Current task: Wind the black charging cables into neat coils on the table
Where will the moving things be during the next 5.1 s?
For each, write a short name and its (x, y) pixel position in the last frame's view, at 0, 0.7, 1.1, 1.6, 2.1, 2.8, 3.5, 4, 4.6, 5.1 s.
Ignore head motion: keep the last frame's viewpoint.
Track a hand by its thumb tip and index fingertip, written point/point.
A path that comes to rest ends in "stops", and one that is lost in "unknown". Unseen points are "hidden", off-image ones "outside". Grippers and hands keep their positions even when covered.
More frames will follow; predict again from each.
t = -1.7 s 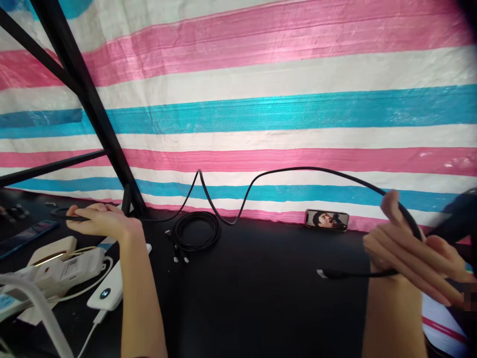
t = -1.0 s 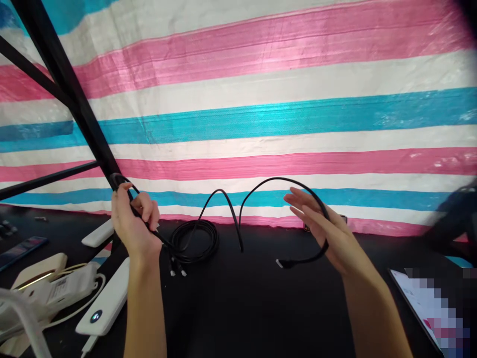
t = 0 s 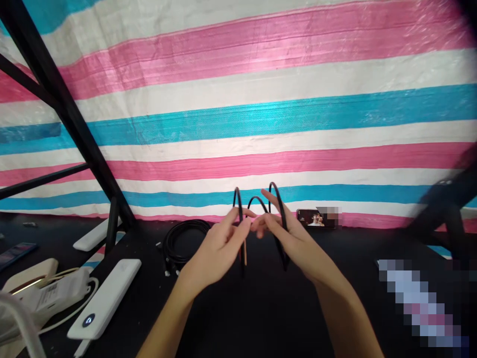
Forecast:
black charging cable: (259, 221) (263, 246) (269, 241) (238, 207) (258, 204) (267, 204) (249, 210) (251, 232) (254, 235) (268, 240)
left hand: (247, 218)/(251, 223) (230, 217)/(226, 204) (251, 224)/(246, 219) (202, 196)/(200, 223) (244, 215)/(242, 240) (259, 223)/(259, 235) (226, 204)/(213, 226) (236, 212)/(216, 228) (233, 205)/(218, 228) (250, 209)/(231, 231)
right hand: (265, 212)/(260, 191) (260, 231)/(246, 211) (295, 224)/(284, 205) (262, 205)/(257, 212) (280, 210)/(294, 232) (283, 217)/(297, 244) (269, 202)/(266, 200) (269, 203)/(263, 201) (278, 198)/(264, 212) (279, 200)/(282, 218)

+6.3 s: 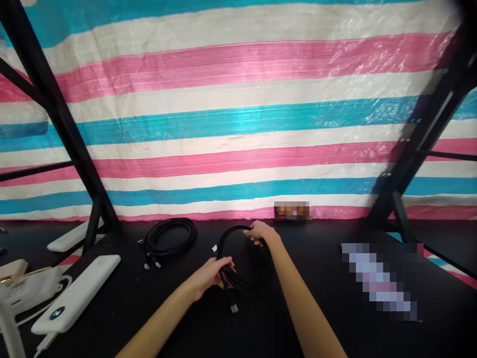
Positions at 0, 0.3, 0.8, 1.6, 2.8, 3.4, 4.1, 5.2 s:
black charging cable: (244, 261) (244, 255) (232, 257) (230, 244) (230, 244) (234, 240) stops
left hand: (234, 255)/(234, 265) (233, 254)/(225, 272) (221, 245)/(222, 258) (210, 236)/(215, 245) (216, 248)/(214, 235) (197, 241)/(195, 233) (204, 240)/(205, 233) (200, 246)/(201, 239)
right hand: (245, 233)/(249, 238) (245, 231)/(248, 231) (222, 235)/(215, 228) (242, 237)/(246, 234) (246, 235)/(253, 233) (236, 239)/(242, 237) (241, 237)/(246, 236) (227, 279)/(227, 254)

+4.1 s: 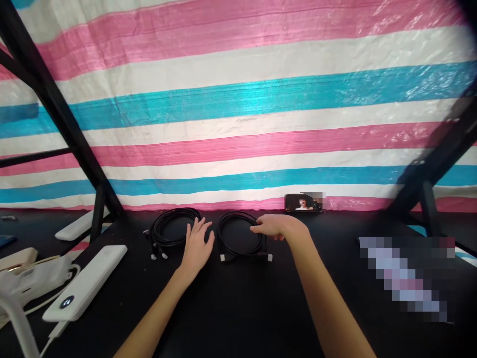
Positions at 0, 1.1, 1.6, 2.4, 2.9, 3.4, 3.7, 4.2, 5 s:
black charging cable: (176, 227) (176, 227) (176, 227) (176, 226) (150, 223) (200, 226) (200, 233) (236, 223) (250, 210)
left hand: (211, 232)/(212, 224) (207, 238)/(207, 231) (195, 229)/(192, 230) (195, 229)/(191, 225) (175, 215)/(175, 215) (232, 248)/(234, 239) (240, 254)/(239, 246) (217, 236)/(205, 230) (202, 219)/(200, 233)
right hand: (251, 230)/(256, 228) (237, 274)/(236, 247) (239, 263)/(236, 254) (243, 241)/(243, 235) (251, 237)/(250, 228) (211, 235)/(210, 205) (216, 224)/(215, 223) (236, 198)/(231, 206) (297, 157)/(285, 169)

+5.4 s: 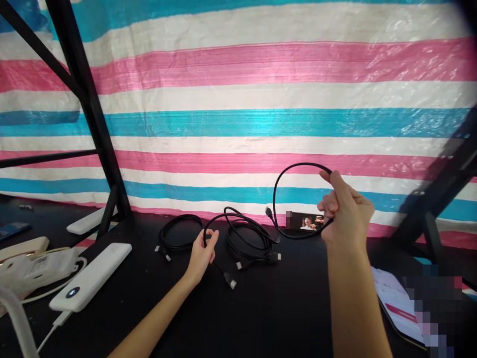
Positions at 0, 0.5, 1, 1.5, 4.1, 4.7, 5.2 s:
black charging cable: (265, 217) (256, 214) (275, 207) (269, 219) outside hidden outside
left hand: (216, 231)/(214, 237) (192, 217)/(194, 237) (170, 211)/(174, 228) (193, 223)/(195, 239) unknown
right hand: (333, 171)/(321, 179) (314, 173)/(305, 177) (403, 176)/(383, 184) (319, 173)/(308, 177) unknown

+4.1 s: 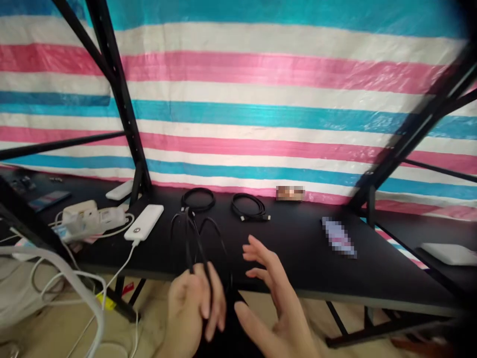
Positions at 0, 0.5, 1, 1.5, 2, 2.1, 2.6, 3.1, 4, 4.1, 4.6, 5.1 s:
black charging cable: (198, 249) (220, 267) (253, 241) (250, 218) (252, 226) (252, 227) (232, 223) (245, 224) (232, 172) (234, 171) (242, 164) (235, 167)
left hand: (191, 274)/(205, 314) (198, 282)/(186, 332) (138, 213)/(137, 237) (121, 210)/(129, 226) unknown
right hand: (240, 347)/(236, 285) (229, 278)/(225, 255) (308, 251)/(313, 250) (325, 241)/(340, 243) unknown

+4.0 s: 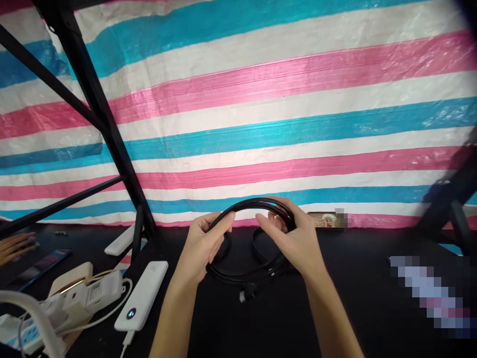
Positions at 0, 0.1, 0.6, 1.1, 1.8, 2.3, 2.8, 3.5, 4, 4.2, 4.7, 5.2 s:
black charging cable: (250, 242) (252, 240) (261, 215) (253, 224) (262, 213) (270, 195) (248, 208) (246, 217) (248, 210) (253, 215) (287, 235) (279, 241)
left hand: (233, 214)/(226, 236) (235, 209)/(226, 232) (224, 194)/(226, 216) (225, 195)/(224, 226) (235, 205)/(223, 205) (242, 200)/(236, 198) (226, 196)/(227, 212) (214, 197)/(217, 211) (213, 206)/(224, 215) (226, 205)/(239, 217) (279, 239)/(284, 246) (287, 255)/(287, 255)
right hand: (259, 215)/(261, 205) (267, 209)/(265, 207) (281, 197)/(281, 196) (275, 195)/(271, 216) (291, 193)/(284, 197) (315, 190)/(298, 194) (282, 192)/(270, 196) (277, 193)/(262, 198) (265, 209)/(267, 203) (270, 221)/(269, 217) (301, 225)/(302, 223) (287, 230)/(288, 226)

